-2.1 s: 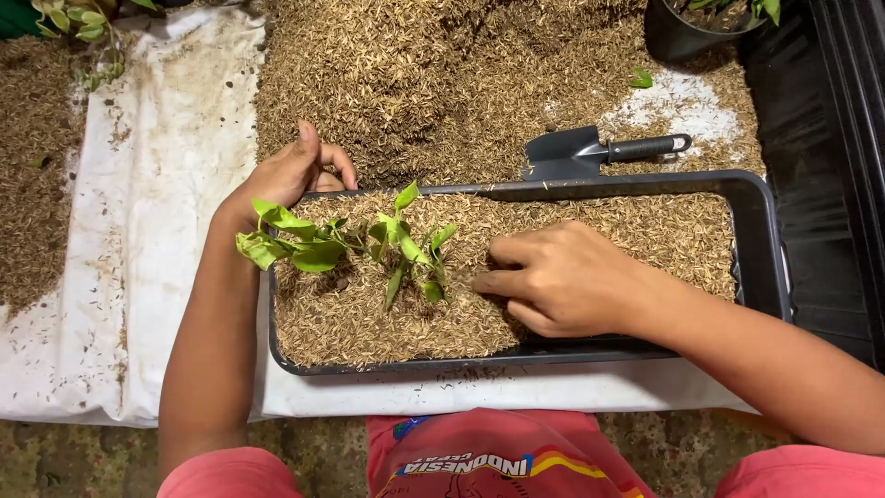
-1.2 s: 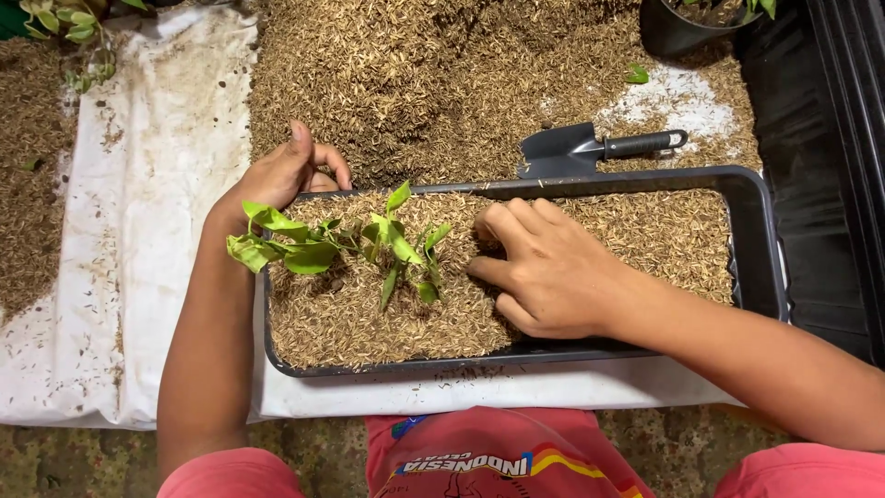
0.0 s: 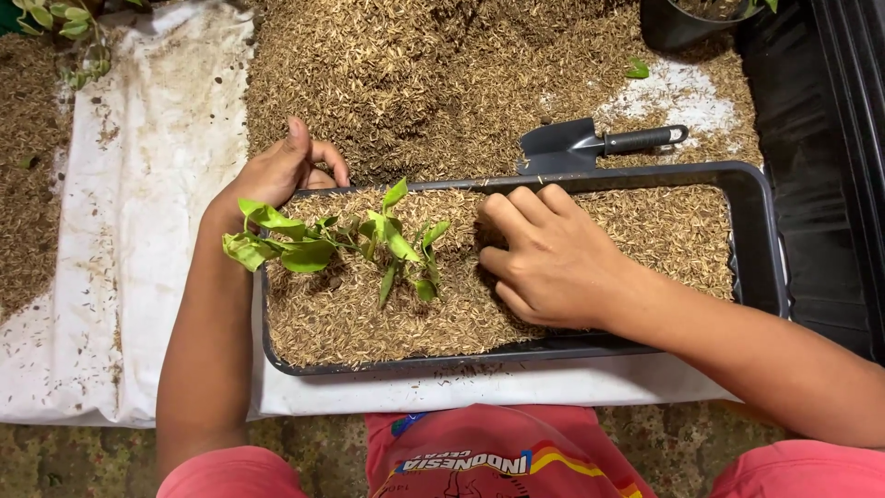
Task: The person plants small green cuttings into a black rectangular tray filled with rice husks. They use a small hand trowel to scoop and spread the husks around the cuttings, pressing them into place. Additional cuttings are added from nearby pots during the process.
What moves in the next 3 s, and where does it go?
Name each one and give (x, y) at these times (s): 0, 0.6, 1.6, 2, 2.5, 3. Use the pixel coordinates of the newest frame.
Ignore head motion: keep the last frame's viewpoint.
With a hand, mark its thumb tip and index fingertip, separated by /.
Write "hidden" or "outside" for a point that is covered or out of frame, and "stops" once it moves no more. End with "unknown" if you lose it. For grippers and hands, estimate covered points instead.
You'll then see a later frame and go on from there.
left hand: (294, 109)/(348, 178) (293, 108)/(347, 180) (293, 114)/(333, 179) (291, 116)/(331, 178) (288, 108)/(332, 170) (266, 105)/(305, 153)
right hand: (500, 276)/(504, 261) (498, 282)/(495, 268) (493, 284)/(490, 272) (502, 287)/(493, 267) (580, 158)/(550, 165) outside

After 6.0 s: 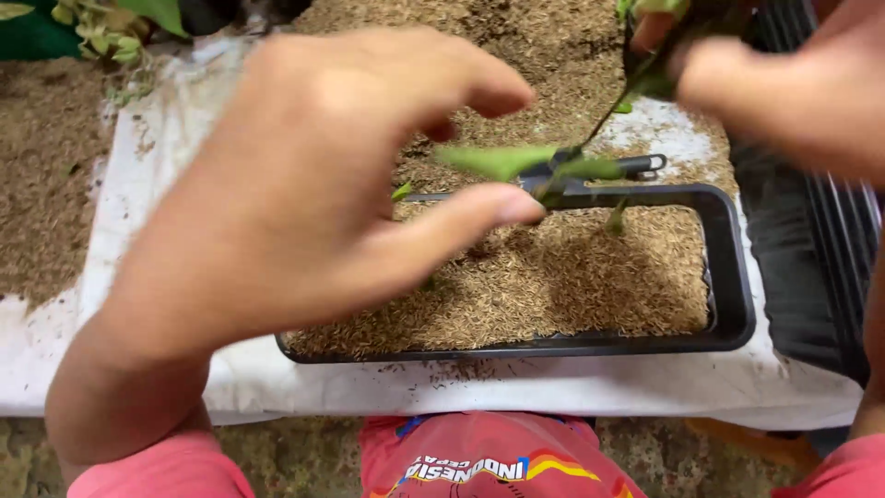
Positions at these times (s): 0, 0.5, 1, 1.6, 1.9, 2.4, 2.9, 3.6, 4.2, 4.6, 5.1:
small black hand trowel: (595, 169) (595, 169) (595, 169) (571, 167) (573, 171) (392, 55) (377, 81) (358, 113) (287, 126) (341, 98) (496, 70)
green leafy cutting: (567, 159) (490, 239) (493, 247) (479, 248) (478, 250) (477, 254) (464, 249) (469, 250) (467, 242) (475, 250) (476, 254)
left hand: (520, 203)/(513, 112) (493, 249)/(474, 159) (514, 233)/(501, 224) (469, 230)/(459, 223) (470, 229)/(472, 222) (469, 227)/(467, 216) (450, 228)/(454, 211) (452, 221)/(427, 224) (452, 212)/(434, 216) (456, 212)/(435, 214) (465, 224)/(462, 214)
right hand: (661, 79)/(627, 47) (506, 250)/(503, 212) (519, 253)/(538, 204) (592, 184)/(575, 158) (603, 193)/(580, 142) (457, 86)/(450, 46) (338, 145)/(349, 145) (385, 111)/(396, 119) (325, 150)/(324, 175) (367, 104)/(366, 92) (527, 89)/(494, 44)

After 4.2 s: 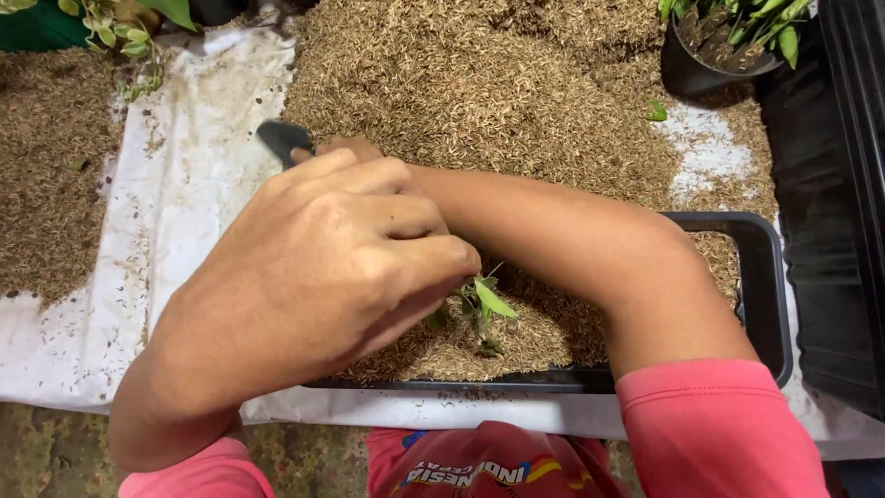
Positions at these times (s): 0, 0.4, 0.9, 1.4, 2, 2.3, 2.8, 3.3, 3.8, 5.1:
small black hand trowel: (292, 144) (351, 106) (518, 82) (748, 152) (638, 143) (638, 148) (642, 131) (678, 138) (732, 137) (653, 329)
green leafy cutting: (483, 300) (492, 309) (492, 313) (503, 315) (506, 320) (506, 320) (508, 318) (506, 321) stops
left hand: (467, 266)/(447, 268) (472, 267)/(448, 266) (481, 280)/(478, 266) (496, 287)/(486, 267) (497, 288)/(480, 277) (496, 291)/(485, 278) (503, 287)/(493, 273) (497, 286)/(474, 279) (503, 288)/(490, 283) (498, 276)/(462, 293)
right hand: (333, 162)/(332, 189) (379, 109)/(379, 96) (552, 101)/(518, 50) (768, 165)/(783, 179) (656, 147)/(660, 162) (666, 174)/(648, 134) (668, 122)/(669, 121) (725, 130)/(723, 126) (820, 125)/(804, 121) (728, 316)/(720, 287)

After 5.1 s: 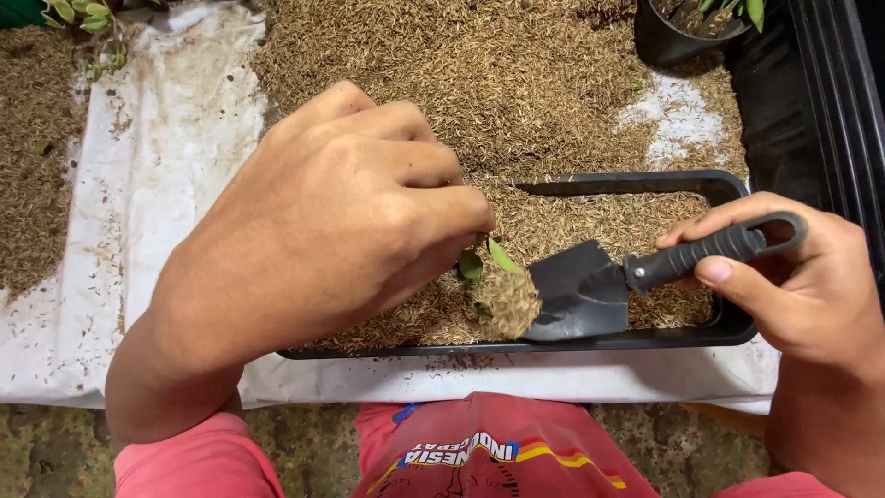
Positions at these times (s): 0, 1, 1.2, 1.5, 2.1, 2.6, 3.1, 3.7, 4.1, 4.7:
small black hand trowel: (629, 277) (666, 131) (610, 137) (620, 134) (695, 139) (608, 264) (627, 229) (630, 199) (701, 247) (740, 146)
left hand: (475, 215)/(439, 233) (472, 220)/(451, 221) (474, 219)/(450, 223) (474, 222)/(456, 226) (474, 228)/(451, 232) (471, 225)/(431, 238) (475, 225)/(436, 243) (477, 228)/(435, 246) (470, 228)/(443, 242) (465, 251)/(490, 241)
right hand: (699, 259)/(692, 232) (723, 123)/(724, 112) (652, 121)/(653, 116) (665, 126)/(664, 117) (781, 128)/(771, 122) (685, 255)/(677, 235) (713, 213)/(707, 195) (716, 188)/(721, 170) (830, 219)/(814, 194) (748, 223)/(728, 176)

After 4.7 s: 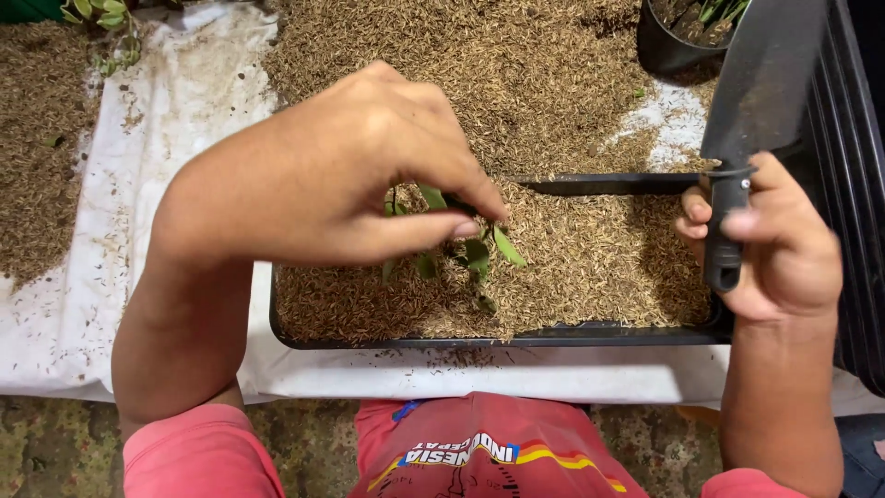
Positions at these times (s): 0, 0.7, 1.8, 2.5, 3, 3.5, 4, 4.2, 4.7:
small black hand trowel: (740, 145) (531, 266) (512, 310) (565, 143) (492, 137) (530, 150) (572, 224) (604, 212) (584, 214)
left hand: (479, 231)/(502, 225) (487, 205)/(500, 208) (471, 221)/(489, 213) (456, 242)/(511, 216) (341, 154)/(377, 130) (389, 128)/(412, 144) (388, 141)/(412, 175) (366, 102)/(385, 110) (437, 223)/(481, 198)
right hand: (747, 219)/(728, 175) (555, 268)/(541, 256) (557, 308)/(522, 301) (540, 172)/(527, 152) (503, 160)/(483, 140) (529, 156)/(510, 136) (553, 229)/(528, 225) (590, 219)/(577, 201) (585, 204)/(593, 202)

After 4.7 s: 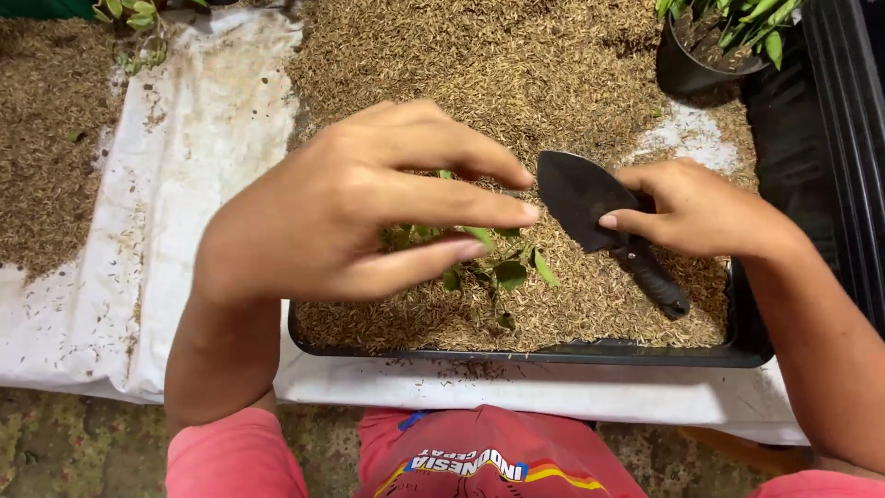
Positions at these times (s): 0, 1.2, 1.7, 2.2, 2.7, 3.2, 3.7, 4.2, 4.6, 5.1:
small black hand trowel: (611, 232) (609, 222) (609, 222) (609, 222) (627, 228) (718, 236) (619, 296) (596, 344) (613, 343) (713, 161)
green leafy cutting: (501, 263) (522, 269) (528, 261) (525, 241) stops
left hand: (482, 238)/(527, 215) (543, 242)/(530, 233) (549, 230)/(533, 229) (483, 239)/(552, 202) (388, 123)/(412, 127) (401, 141)/(431, 170) (402, 156)/(428, 177) stops
right hand: (606, 221)/(613, 219) (517, 288)/(532, 293) (525, 287)/(534, 297) (727, 425)/(705, 388) (591, 207)/(594, 151) (724, 242)/(724, 199) (639, 314)/(607, 287) (625, 363)/(586, 344) (650, 366)/(604, 342) (734, 152)/(757, 118)

